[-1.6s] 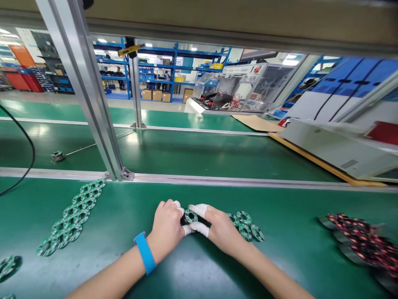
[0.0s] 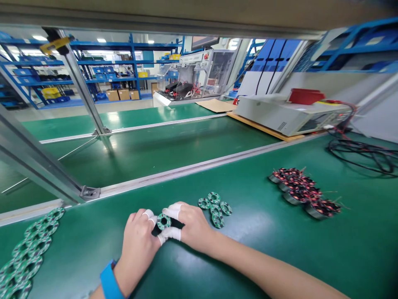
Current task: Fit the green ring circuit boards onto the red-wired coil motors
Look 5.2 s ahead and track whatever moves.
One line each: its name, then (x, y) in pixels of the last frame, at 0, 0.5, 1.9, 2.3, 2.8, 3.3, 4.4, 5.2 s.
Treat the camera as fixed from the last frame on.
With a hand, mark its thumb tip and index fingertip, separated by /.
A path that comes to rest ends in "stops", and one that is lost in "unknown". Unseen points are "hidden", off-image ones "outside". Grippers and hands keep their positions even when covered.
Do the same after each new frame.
green ring circuit board: (164, 222) (166, 222) hidden hidden hidden hidden (172, 214) (172, 214)
red-wired coil motor: (159, 229) (159, 229) (167, 226) (168, 227) (167, 228) hidden (159, 233) (159, 233)
loose pile of green ring boards: outside outside outside outside outside outside outside (192, 257)
left hand: (165, 225)/(155, 230) (166, 223)/(158, 228) (163, 220)/(162, 228) (161, 219)/(161, 229) (160, 224)/(157, 217) outside outside (195, 290)/(198, 260)
right hand: (161, 231)/(161, 213) (163, 234)/(161, 213) (171, 220)/(171, 224) (172, 220)/(173, 226) (172, 220)/(167, 215) unknown

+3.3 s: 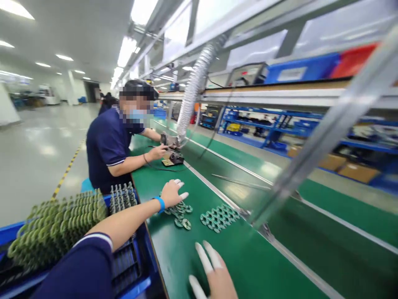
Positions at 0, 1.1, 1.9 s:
loose pile of green ring boards: (178, 212) (174, 224) hidden
left hand: (187, 196)/(184, 185) (179, 212)/(183, 209) outside

